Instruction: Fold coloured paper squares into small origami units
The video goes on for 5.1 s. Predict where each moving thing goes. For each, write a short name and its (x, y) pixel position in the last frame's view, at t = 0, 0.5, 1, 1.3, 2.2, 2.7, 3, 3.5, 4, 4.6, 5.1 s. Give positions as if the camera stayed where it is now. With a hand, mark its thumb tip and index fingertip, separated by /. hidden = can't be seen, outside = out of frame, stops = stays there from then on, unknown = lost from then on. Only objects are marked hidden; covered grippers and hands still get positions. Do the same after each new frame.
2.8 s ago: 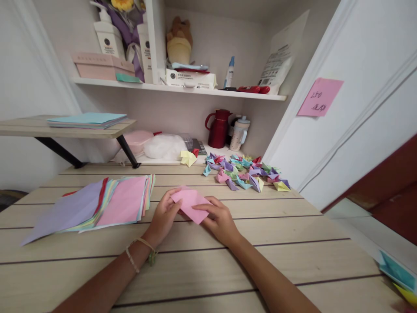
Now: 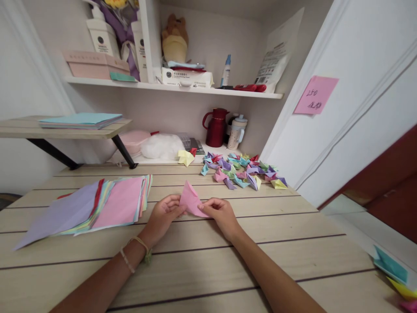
pink paper square: (192, 201) (195, 211) (197, 210) (194, 220) (194, 206) (193, 207) (189, 204) (187, 204) (190, 210) (192, 213) (190, 208)
left hand: (187, 208)/(185, 201) (189, 212)/(188, 211) (189, 213)/(191, 210) (187, 206)/(192, 206) (186, 207)/(184, 203) (189, 213)/(188, 203) (186, 207)/(187, 207) (188, 209)/(190, 198) (188, 215)/(194, 200) (187, 212)/(192, 196) (190, 215)/(189, 208)
right hand: (201, 208)/(202, 211) (202, 211)/(198, 209) (202, 212)/(197, 204) (200, 216)/(192, 211) (204, 203)/(203, 201) (201, 208)/(197, 199) (197, 212)/(192, 205) stops

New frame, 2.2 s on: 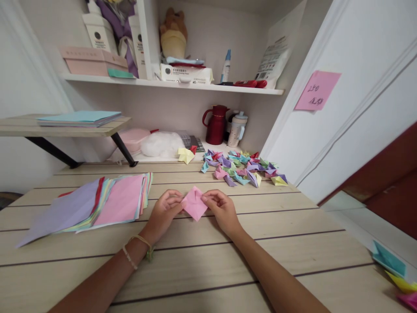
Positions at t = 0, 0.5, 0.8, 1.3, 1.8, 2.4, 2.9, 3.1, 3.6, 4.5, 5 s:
left hand: (186, 204)/(185, 200) (189, 210)/(188, 200) (187, 204)/(187, 204) (189, 206)/(190, 195) (189, 212)/(194, 197) (187, 208)/(193, 193) (190, 211)/(190, 205) (189, 208)/(190, 213) (190, 209)/(189, 200) (186, 205)/(182, 200) (189, 209)/(189, 205)
right hand: (205, 200)/(204, 198) (201, 205)/(198, 196) (197, 209)/(192, 202) (196, 210)/(192, 202) (201, 205)/(195, 204) (200, 209)/(191, 202) (197, 210)/(194, 204) (200, 206)/(198, 207) (195, 214)/(194, 199) (200, 209)/(193, 204) (200, 204)/(198, 201)

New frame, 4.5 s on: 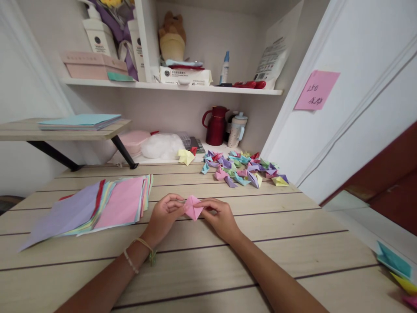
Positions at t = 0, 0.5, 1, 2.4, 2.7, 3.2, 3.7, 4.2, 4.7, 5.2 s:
left hand: (187, 207)/(182, 202) (189, 211)/(189, 207) (190, 214)/(190, 204) (191, 211)/(192, 205) (190, 210)/(189, 210) (189, 212)/(190, 208) (191, 213)/(191, 208) (188, 208)/(188, 208) (189, 210)/(188, 206) (194, 214)/(194, 205)
right hand: (201, 211)/(194, 206) (201, 206)/(198, 202) (196, 216)/(194, 201) (200, 214)/(198, 208) (197, 210)/(195, 210) (199, 209)/(192, 208) (196, 217)/(191, 209) (196, 210)/(194, 210) (198, 206)/(195, 195) (197, 208)/(197, 193)

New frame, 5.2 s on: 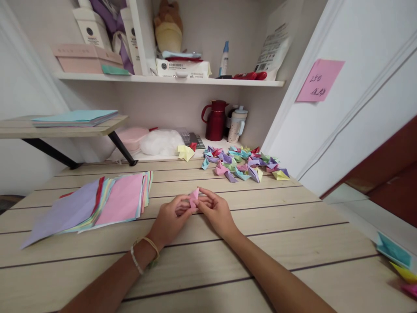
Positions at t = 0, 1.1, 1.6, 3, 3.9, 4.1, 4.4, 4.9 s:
pink paper square: (194, 198) (189, 199) (192, 201) (189, 209) (183, 201) (185, 203) (187, 204) (182, 197)
left hand: (194, 209)/(194, 200) (193, 206)/(190, 204) (189, 204)/(189, 198) (187, 203)/(190, 205) (186, 203)/(181, 199) (187, 204)/(184, 197) (189, 206)/(187, 201) (183, 199)/(179, 192)
right hand: (197, 203)/(197, 188) (195, 209)/(187, 196) (199, 202)/(194, 196) (193, 211)/(191, 210) (192, 208)/(193, 198) (191, 208)/(192, 205) (192, 210)/(191, 205) (195, 209)/(193, 199)

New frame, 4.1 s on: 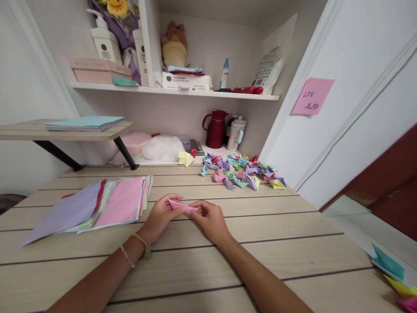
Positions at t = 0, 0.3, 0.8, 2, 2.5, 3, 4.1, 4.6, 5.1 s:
lavender paper square: (66, 212) (66, 212) (66, 212) (52, 215) (60, 223) (185, 202) (175, 199) (177, 204) (178, 199)
left hand: (185, 209)/(182, 201) (187, 211)/(185, 206) (181, 204)/(178, 197) (178, 201)/(179, 198) (181, 204)/(182, 203) (183, 208)/(172, 184) unknown
right hand: (189, 212)/(189, 209) (189, 215)/(189, 210) (192, 213)/(190, 203) (77, 232)/(80, 218) (81, 227)/(81, 227) (215, 205)/(205, 198) (189, 230)/(192, 193) (193, 217)/(188, 202) (202, 209)/(193, 203)

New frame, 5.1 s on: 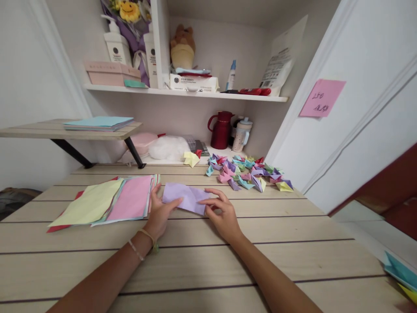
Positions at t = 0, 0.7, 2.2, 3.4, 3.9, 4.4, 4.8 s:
lavender paper square: (186, 197) (191, 202) (199, 198) (196, 198) (194, 190) (199, 209) (198, 194)
left hand: (182, 199)/(163, 183) (181, 197)/(169, 186) (191, 204)/(192, 197) (186, 198)/(180, 188) (190, 204)/(189, 197) (195, 214)/(196, 200) (194, 213)/(193, 195)
right hand: (208, 208)/(200, 202) (201, 214)/(196, 198) (204, 208)/(201, 196) (206, 203)/(207, 198) (205, 207)/(204, 198) (207, 207)/(204, 194) (203, 207)/(201, 203)

